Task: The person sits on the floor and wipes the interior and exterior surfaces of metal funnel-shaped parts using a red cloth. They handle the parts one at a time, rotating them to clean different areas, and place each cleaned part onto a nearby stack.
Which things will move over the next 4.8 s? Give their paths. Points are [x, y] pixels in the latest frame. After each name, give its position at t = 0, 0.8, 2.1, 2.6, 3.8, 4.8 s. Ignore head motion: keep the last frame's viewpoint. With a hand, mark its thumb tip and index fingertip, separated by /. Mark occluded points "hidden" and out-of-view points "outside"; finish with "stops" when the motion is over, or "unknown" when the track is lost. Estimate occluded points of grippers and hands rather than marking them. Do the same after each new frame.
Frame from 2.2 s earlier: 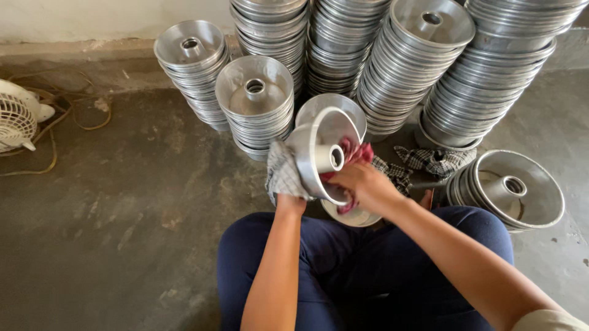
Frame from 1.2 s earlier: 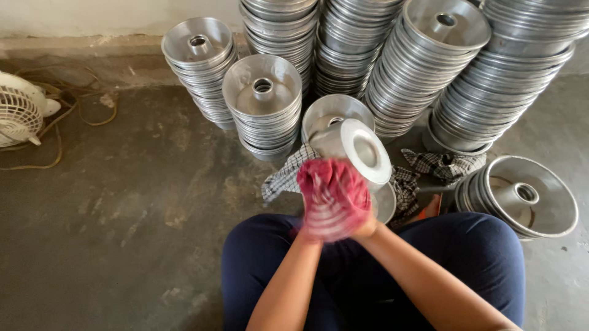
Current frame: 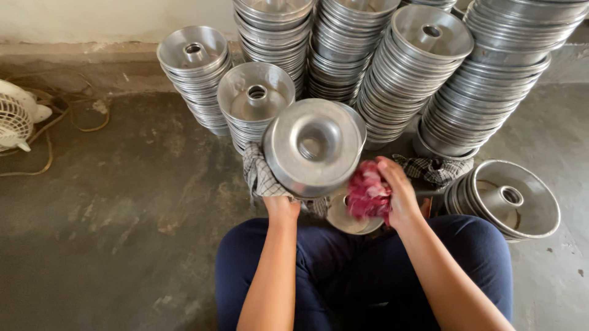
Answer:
aluminum tube cake pan: [313, 147] [478, 117] [514, 198] stops
aluminum tube cake pan: [332, 127] [332, 127] [332, 127] [331, 133] [326, 136] [364, 150]
red cloth: [368, 192] [487, 190] [369, 178] [365, 175] [365, 172] [393, 175]
black and white checkered cloth: [267, 177] [300, 185] [297, 184] [300, 184] [297, 194] [291, 199]
left hand: [264, 162]/[275, 150] [285, 180]/[291, 174] [287, 179]/[289, 176] [304, 178]/[301, 176] [292, 145]/[287, 148] [274, 179]/[272, 178]
right hand: [387, 164]/[378, 162] [496, 177]/[503, 170] [350, 149]/[372, 142] [355, 148]/[368, 153] [354, 148]/[364, 145] [392, 162]/[398, 154]

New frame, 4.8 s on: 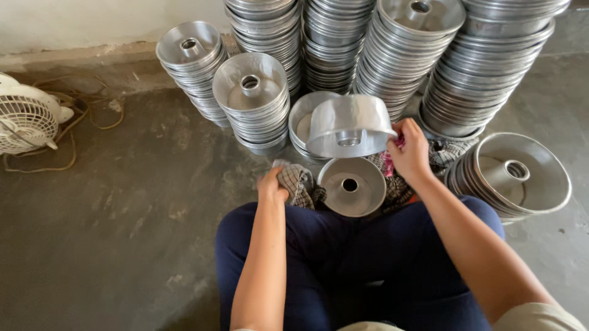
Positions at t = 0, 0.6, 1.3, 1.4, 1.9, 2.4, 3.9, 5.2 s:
aluminum tube cake pan: [350, 127] [351, 141] [328, 142] [330, 138] [325, 178] [316, 155] [333, 166] [326, 161]
red cloth: [391, 154] [399, 147] [364, 198] [374, 184] [342, 143] [339, 186] [341, 148] [344, 182]
black and white checkered cloth: [296, 184] [288, 173] [310, 189] [283, 162] [296, 163] [280, 153] [301, 169] [282, 166]
left hand: [279, 165]/[277, 164] [261, 160]/[279, 154] [283, 154]/[308, 145] [289, 154]/[303, 145] [323, 179]/[319, 158] [314, 170]/[307, 154] [318, 169]/[318, 161] [290, 164]/[296, 158]
right hand: [390, 141]/[396, 133] [387, 154]/[394, 151] [366, 157]/[372, 139] [372, 144]/[386, 126] [323, 182]/[317, 171] [335, 160]/[326, 168] [325, 156]/[325, 154] [342, 209]/[326, 196]

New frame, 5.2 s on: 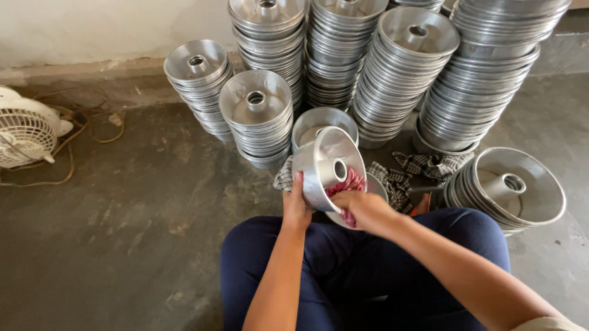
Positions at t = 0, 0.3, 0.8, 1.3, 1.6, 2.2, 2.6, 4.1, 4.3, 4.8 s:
aluminum tube cake pan: [329, 170] [337, 171] [328, 159] [325, 160] [334, 173] [356, 157] [514, 152] [527, 184] stops
red cloth: [348, 190] [391, 158] [383, 160] [330, 152] [350, 141] [413, 208] [499, 218] [362, 174] stops
black and white checkered cloth: [285, 176] [281, 169] [316, 204] [293, 169] [303, 182] [328, 189] [409, 162] [309, 196] [312, 193] [311, 185]
left hand: [293, 173]/[298, 167] [288, 166]/[302, 162] [285, 172]/[301, 161] [309, 177]/[315, 179] [317, 179]/[321, 187] [390, 198]/[374, 197] [420, 146]/[416, 149] [305, 158]/[294, 164] [307, 151]/[293, 155] [303, 150]/[291, 143]
right hand: [347, 218]/[330, 204] [375, 158]/[376, 160] [362, 178]/[367, 153] [310, 175]/[303, 151] [357, 129]/[346, 122] [389, 165]/[403, 143] [551, 185]/[560, 180] [344, 148]/[361, 145] [350, 148]/[361, 144] [354, 149]/[357, 144]

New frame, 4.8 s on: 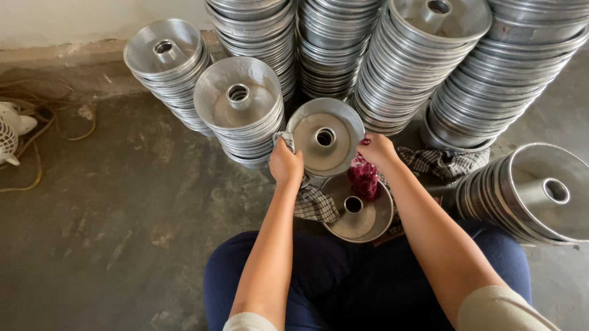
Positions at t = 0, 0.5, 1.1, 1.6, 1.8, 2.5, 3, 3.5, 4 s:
aluminum tube cake pan: [325, 137] [331, 128] [358, 158] [359, 155] [369, 147] [335, 164] [364, 199] [335, 190] [322, 185]
red cloth: [364, 175] [374, 163] [418, 170] [423, 168] [407, 196] [406, 139] [383, 160] [366, 175] [353, 175]
black and white checkered cloth: [307, 191] [309, 191] [273, 165] [259, 191] [252, 187] [287, 184] [334, 220] [310, 203] [289, 189]
left hand: [298, 151]/[284, 143] [299, 150]/[283, 141] [248, 167]/[253, 154] [243, 174]/[259, 167] [229, 176]/[246, 168] [310, 195]/[315, 182] [347, 219]/[330, 174] [322, 204]/[315, 180] [303, 189]/[302, 172]
right hand: [357, 149]/[360, 142] [369, 136]/[375, 117] [403, 179]/[404, 144] [407, 177]/[413, 157] [410, 170]/[423, 153] [435, 145]/[424, 137] [345, 167]/[329, 168] [362, 157]/[342, 163] [316, 198]/[323, 187]

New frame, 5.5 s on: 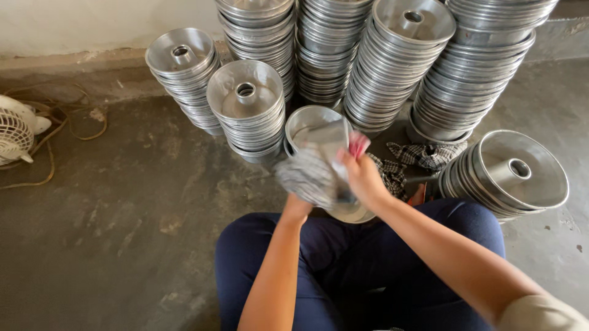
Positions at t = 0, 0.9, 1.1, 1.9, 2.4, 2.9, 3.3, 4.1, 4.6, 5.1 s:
aluminum tube cake pan: [327, 161] [318, 157] [328, 162] [332, 166] [326, 163] [330, 157] [326, 159] [337, 179] [329, 162] [352, 175]
red cloth: [357, 145] [340, 168] [352, 139] [343, 180] [342, 180] [341, 180] [340, 180] [386, 136] [343, 172] [371, 126]
black and white checkered cloth: [307, 177] [286, 174] [315, 178] [297, 173] [299, 176] [308, 177] [287, 176] [278, 168] [279, 168] [306, 184]
left hand: [311, 177]/[308, 162] [299, 173]/[304, 159] [319, 179]/[314, 163] [313, 172]/[309, 155] [310, 174]/[314, 166] [317, 176]/[316, 163] [303, 170]/[301, 155] [283, 159]/[301, 153] [317, 180]/[317, 172] [311, 180]/[319, 165]
right hand: [333, 163]/[332, 162] [323, 180]/[329, 176] [325, 160]/[326, 150] [333, 182]/[334, 181] [333, 179]/[334, 178] [332, 173]/[331, 175] [329, 188]/[341, 179] [375, 134]/[367, 144] [349, 186]/[349, 168] [376, 127]/[361, 128]

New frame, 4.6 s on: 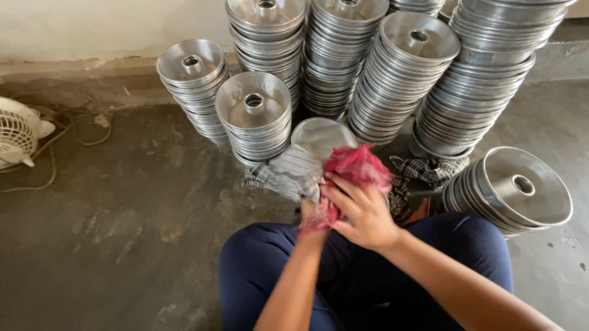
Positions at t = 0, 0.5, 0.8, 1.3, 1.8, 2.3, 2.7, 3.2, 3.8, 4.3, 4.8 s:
aluminum tube cake pan: [336, 170] [358, 184] [329, 167] [328, 171] [324, 168] [337, 182] [339, 185] [400, 170] [571, 172] [540, 180] [540, 180]
red cloth: [352, 179] [378, 137] [372, 165] [361, 174] [368, 189] [389, 217] [390, 217] [434, 224] [563, 244] [541, 248] [419, 179]
black and white checkered cloth: [286, 175] [313, 191] [317, 204] [307, 190] [301, 191] [271, 186] [284, 194] [337, 185] [456, 175] [447, 174] [343, 161]
left hand: [323, 187]/[324, 180] [317, 187]/[325, 173] [293, 180]/[303, 168] [325, 204]/[328, 204] [310, 194]/[309, 187] [284, 175]/[290, 165] [277, 174]/[293, 164] [345, 167]/[352, 159] [463, 176]/[462, 173] [464, 176]/[452, 174] [346, 149]/[352, 142]
right hand: [356, 194]/[357, 176] [382, 138]/[368, 138] [369, 176]/[367, 152] [364, 175]/[359, 180] [380, 167]/[369, 166] [396, 163]/[373, 179] [395, 180]/[385, 181] [443, 189]/[441, 175] outside [549, 207]/[579, 201] [420, 148]/[417, 144]

